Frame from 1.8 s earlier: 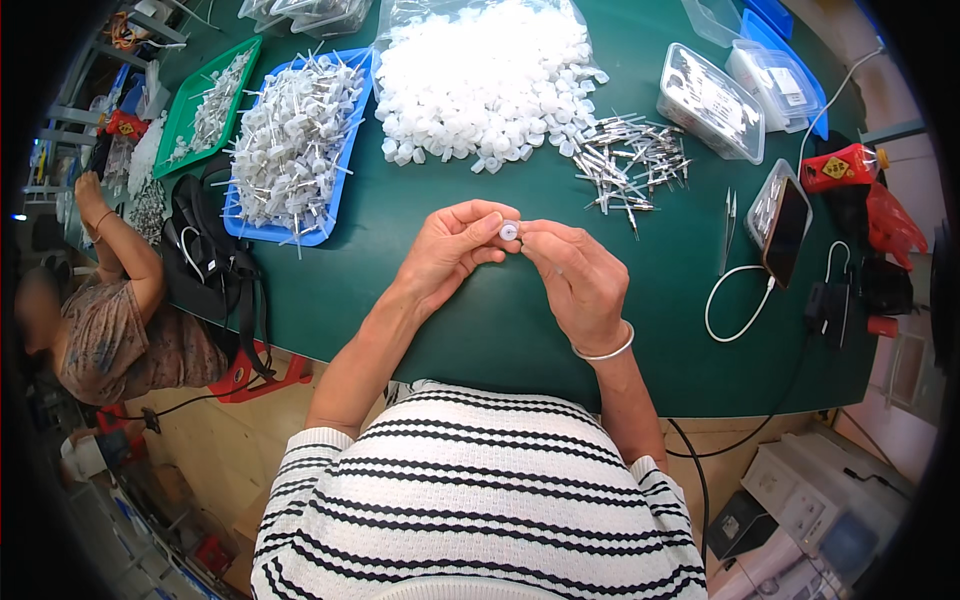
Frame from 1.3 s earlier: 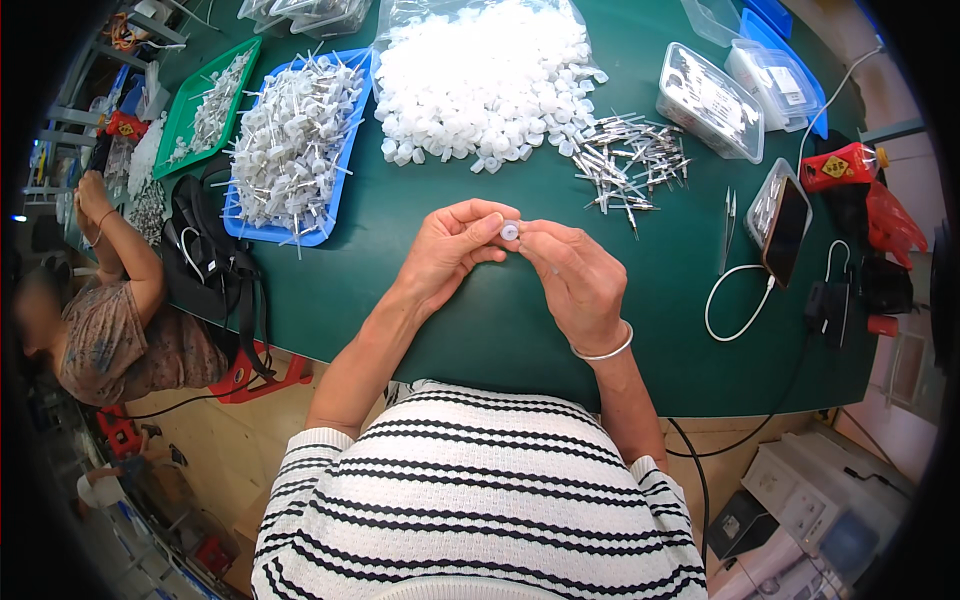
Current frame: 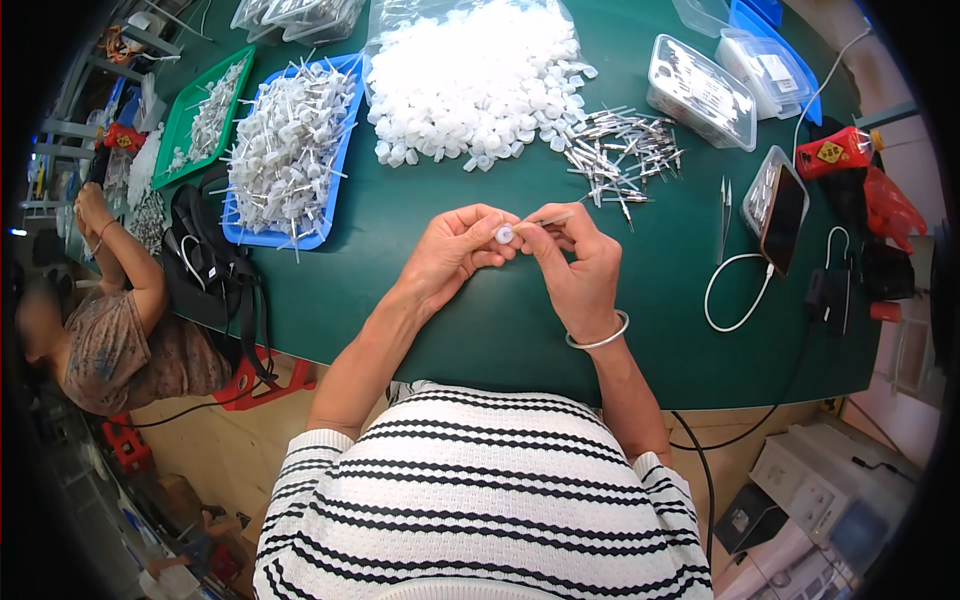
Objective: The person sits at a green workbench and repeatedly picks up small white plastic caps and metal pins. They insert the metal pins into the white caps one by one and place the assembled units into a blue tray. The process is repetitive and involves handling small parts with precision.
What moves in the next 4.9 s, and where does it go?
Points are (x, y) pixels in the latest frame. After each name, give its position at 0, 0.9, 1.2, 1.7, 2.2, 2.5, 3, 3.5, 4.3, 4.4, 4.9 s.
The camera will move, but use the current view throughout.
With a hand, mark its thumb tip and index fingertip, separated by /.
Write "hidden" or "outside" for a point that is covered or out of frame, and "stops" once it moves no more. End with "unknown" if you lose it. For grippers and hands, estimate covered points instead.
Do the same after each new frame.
metal pin: (543, 223) (549, 219) (573, 211) (555, 217) (554, 220) (552, 220) (549, 222) (549, 222) (557, 208) (557, 209) (552, 213)
left hand: (497, 212)/(513, 224) (495, 212)/(509, 218) (522, 230)/(526, 221) (514, 221)/(517, 216) (513, 222)/(516, 214) (512, 220)/(513, 213) (508, 220)/(511, 215) (504, 220)/(507, 218) (491, 213)/(510, 203) stops
right hand: (524, 227)/(534, 221) (542, 219)/(542, 215) (566, 211)/(561, 208) (556, 221)/(548, 214) (561, 217)/(546, 212) (557, 219)/(544, 212) (553, 219)/(541, 215) (553, 218)/(539, 215) (545, 208)/(547, 202) (544, 209)/(546, 204) (538, 214)/(540, 208)

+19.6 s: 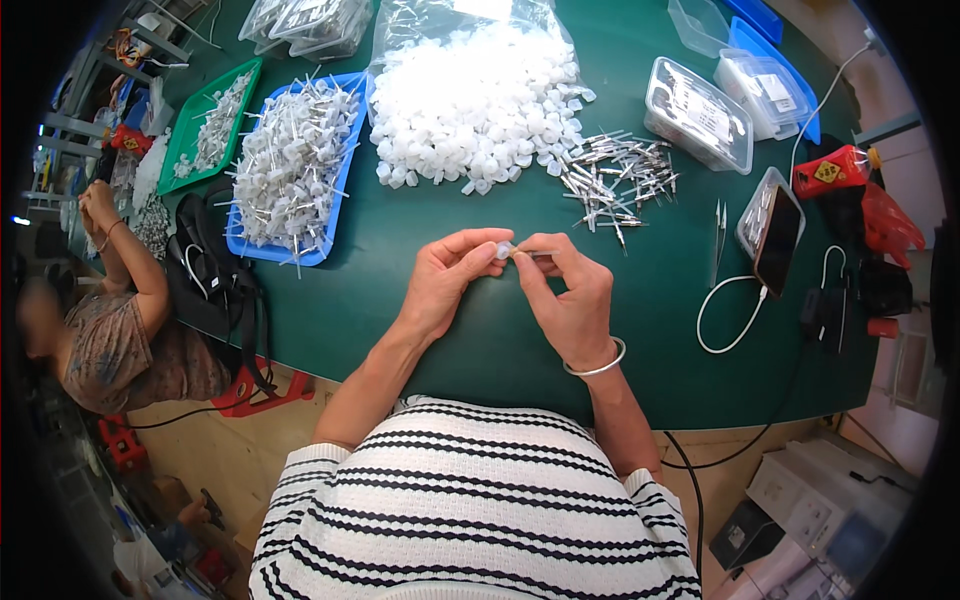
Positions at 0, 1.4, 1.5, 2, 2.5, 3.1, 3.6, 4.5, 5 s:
metal pin: hidden (539, 245) (539, 246) (537, 248) (529, 255) (519, 258) (515, 259) hidden hidden
left hand: (489, 248)/(504, 235) (493, 251)/(503, 237) (493, 251)/(502, 236) (495, 254)/(500, 233) (492, 255)/(499, 231) (496, 259)/(501, 242) (494, 262)/(499, 243) (501, 265)/(503, 247) (495, 276)/(501, 251)

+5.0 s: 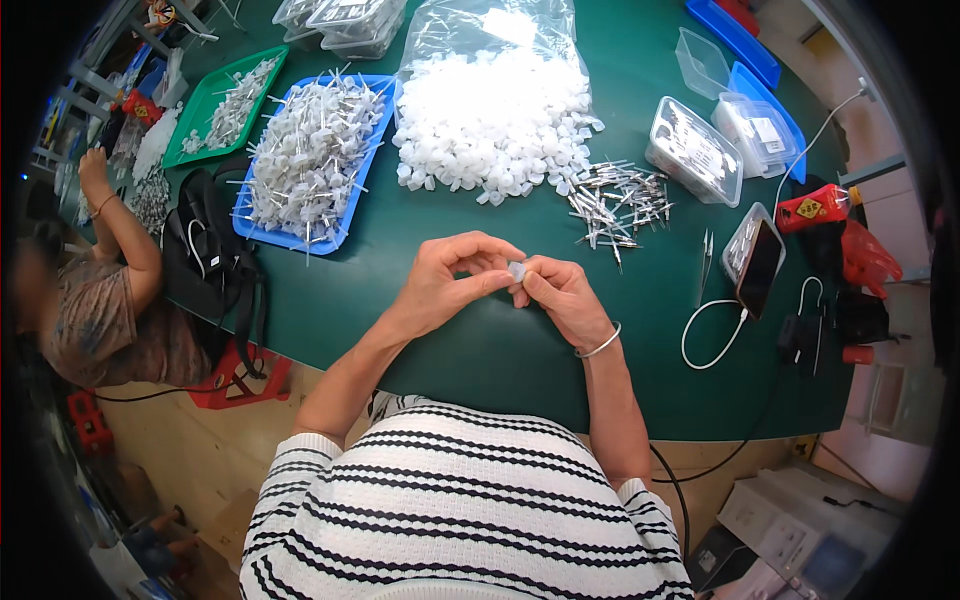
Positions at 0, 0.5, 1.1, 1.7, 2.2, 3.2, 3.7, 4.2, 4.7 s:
white plastic cap: (518, 271) (510, 292) (340, 183) hidden hidden hidden hidden hidden hidden
white plastic cap: hidden hidden hidden hidden hidden (472, 232) (516, 244) stops
metal pin: hidden hidden hidden (633, 276) (613, 261) (551, 243) (565, 236) (560, 243) (552, 246)
left hand: (506, 280)/(513, 257) (512, 282)/(511, 280) (334, 177)/(330, 167) (285, 81)/(280, 68) (396, 137)/(398, 121) (471, 241)/(469, 226) (507, 240)/(516, 231) stops
right hand: (527, 274)/(513, 286) (520, 291)/(510, 307) (622, 260)/(633, 258) (645, 288)/(648, 280) (609, 269)/(608, 260) (550, 245)/(546, 238) (560, 237)/(557, 230) (549, 244)/(552, 236) (548, 246)/(550, 239)

